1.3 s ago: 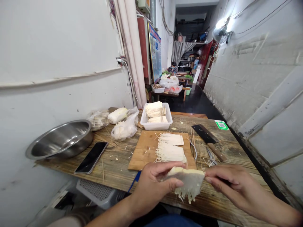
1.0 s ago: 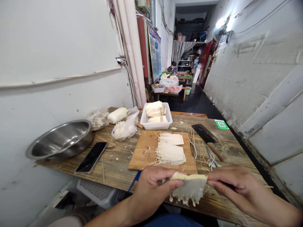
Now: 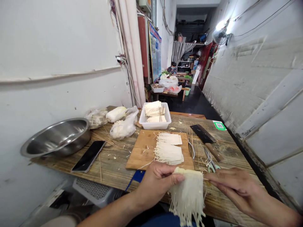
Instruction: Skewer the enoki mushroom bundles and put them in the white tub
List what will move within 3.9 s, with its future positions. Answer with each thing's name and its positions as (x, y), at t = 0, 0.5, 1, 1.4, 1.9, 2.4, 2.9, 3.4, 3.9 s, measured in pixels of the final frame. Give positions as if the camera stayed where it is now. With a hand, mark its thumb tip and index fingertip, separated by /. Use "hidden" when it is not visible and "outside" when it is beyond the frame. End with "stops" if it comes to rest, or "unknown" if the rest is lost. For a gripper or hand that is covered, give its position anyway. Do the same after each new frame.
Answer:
enoki mushroom bundle: (188, 194) (186, 196) (182, 182) (185, 174) (192, 173) (188, 175) (184, 172) (188, 173) (188, 172)
bamboo skewer: (206, 180) (203, 178) (199, 166) (201, 168) (203, 170) (200, 169) (200, 168) (200, 167) (202, 168)
left hand: (186, 177)/(189, 185) (188, 178)/(191, 184) (181, 168)/(185, 167) (183, 169)/(182, 160) (191, 166)/(193, 169) (190, 168)/(188, 172) (188, 156)/(190, 156) (187, 165)/(177, 170) (178, 166)/(180, 155)
right hand: (216, 184)/(200, 180) (202, 182)/(204, 195) (213, 176)/(198, 167) (212, 172)/(201, 171) (212, 173)/(201, 173) (203, 172)/(201, 181) (203, 171)/(198, 177) stops

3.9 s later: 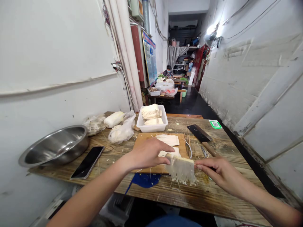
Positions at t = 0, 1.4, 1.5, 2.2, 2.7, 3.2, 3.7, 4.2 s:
enoki mushroom bundle: (182, 169) (181, 180) (181, 182) (175, 157) (169, 153) (163, 130) (148, 104) (149, 110)
bamboo skewer: (196, 164) (193, 167) (193, 168) (194, 154) (188, 148) (179, 129) (158, 105) (158, 112)
left hand: (172, 164)/(175, 154) (183, 166)/(183, 169) (183, 169)/(184, 167) (162, 141)/(173, 133) (164, 148)/(167, 150) (153, 146)/(153, 141) (146, 155)/(148, 148) (147, 159)/(150, 151)
right hand: (197, 166)/(192, 171) (194, 170)/(189, 175) (194, 170)/(189, 175) (194, 156)/(190, 162) (190, 152)/(187, 155) (182, 133)/(179, 133) (157, 106)/(158, 107) (154, 112)/(156, 112)

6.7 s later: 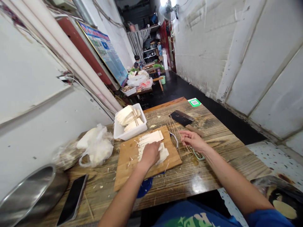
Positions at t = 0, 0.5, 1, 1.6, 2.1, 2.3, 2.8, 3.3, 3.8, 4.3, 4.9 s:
enoki mushroom bundle: (158, 152) (138, 144) (116, 144) (135, 156) (138, 168) (139, 168) (140, 170) (141, 170) (141, 171) (141, 172) (147, 173)
bamboo skewer: (186, 144) (179, 152) (179, 155) (175, 146) (154, 155) (155, 152) (158, 155) (158, 155) (160, 157) (163, 161) (163, 161)
left hand: (160, 150)/(162, 144) (138, 138)/(141, 137) (102, 137)/(112, 132) (125, 148)/(132, 146) (130, 158)/(133, 153) (132, 160)/(136, 155) (134, 162)/(139, 157) (135, 163)/(141, 158) (136, 165)/(142, 160) (140, 169)/(144, 163) (146, 169)/(150, 164)
right hand: (181, 138)/(178, 134) (184, 153)/(181, 154) (181, 157)/(179, 158) (180, 151)/(175, 145) (168, 158)/(155, 153) (168, 155)/(156, 151) (170, 156)/(156, 153) (172, 157)/(157, 154) (175, 157)/(160, 155) (176, 162)/(160, 160) (179, 163)/(161, 160)

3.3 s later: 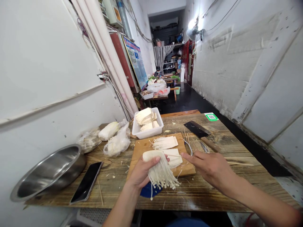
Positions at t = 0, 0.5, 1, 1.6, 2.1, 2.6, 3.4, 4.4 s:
enoki mushroom bundle: (160, 168) (161, 168) (162, 170) (167, 172) (169, 172) (171, 179) (175, 176) (173, 180)
bamboo skewer: (182, 156) (185, 158) (188, 162) (188, 162) (188, 162) (189, 167) (189, 167) (193, 166)
left hand: (161, 158)/(164, 156) (163, 160)/(166, 157) (168, 164)/(170, 160) (174, 165)/(175, 162) (174, 165)/(174, 156) (177, 171)/(179, 170) (176, 171)/(177, 166) (175, 172)/(180, 169)
right hand: (196, 161)/(182, 154) (200, 162)/(185, 156) (202, 166)/(187, 161) (204, 168)/(187, 161) (197, 165)/(184, 163) (194, 170)/(188, 175) (189, 170)/(190, 179) (191, 170)/(186, 174)

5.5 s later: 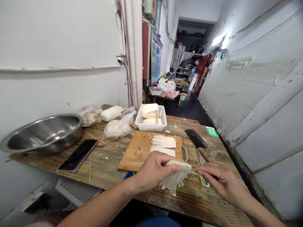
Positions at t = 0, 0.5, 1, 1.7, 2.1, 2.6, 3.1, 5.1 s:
enoki mushroom bundle: (176, 175) (172, 139) (164, 155) (163, 155) (163, 154) (164, 154) (175, 136) (149, 110)
enoki mushroom bundle: (163, 151) (163, 151) (163, 151) (163, 151) (163, 151) (163, 151) (163, 151) (175, 155)
bamboo skewer: (195, 172) (187, 149) (162, 189) (162, 180) (161, 169) (164, 171) (188, 148) hidden
left hand: (182, 169)/(185, 165) (165, 137)/(161, 129) (155, 149)/(157, 149) (154, 147)/(156, 149) (158, 151)/(160, 149) (156, 151)/(158, 149) (152, 155)/(150, 149) (170, 162)/(172, 153)
right hand: (200, 174)/(195, 176) (187, 155)/(182, 154) (158, 168)/(155, 172) (157, 168)/(155, 174) (158, 168)/(159, 178) (165, 176)/(161, 174) (191, 151)/(187, 152) (191, 153)/(193, 154)

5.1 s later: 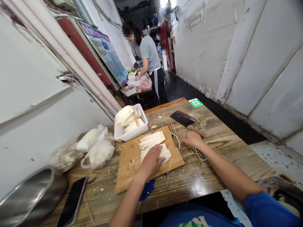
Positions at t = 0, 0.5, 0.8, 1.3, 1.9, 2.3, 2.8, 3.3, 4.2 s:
enoki mushroom bundle: (160, 153) (160, 156) (160, 154) (142, 154) (116, 153) (142, 162) (136, 178) (140, 181) (130, 187)
bamboo skewer: (184, 136) (194, 118) (195, 145) (175, 142) (148, 144) (145, 154) (151, 156) (167, 139) hidden
left hand: (163, 158)/(162, 147) (159, 153)/(164, 143) (161, 147)/(164, 146) unknown
right hand: (182, 135)/(185, 135) (186, 134)/(189, 137) (187, 137)/(185, 136) (177, 143)/(171, 144) (154, 146)/(151, 146) (153, 153)/(146, 153) (163, 156)/(154, 155) (172, 142)/(167, 140) unknown

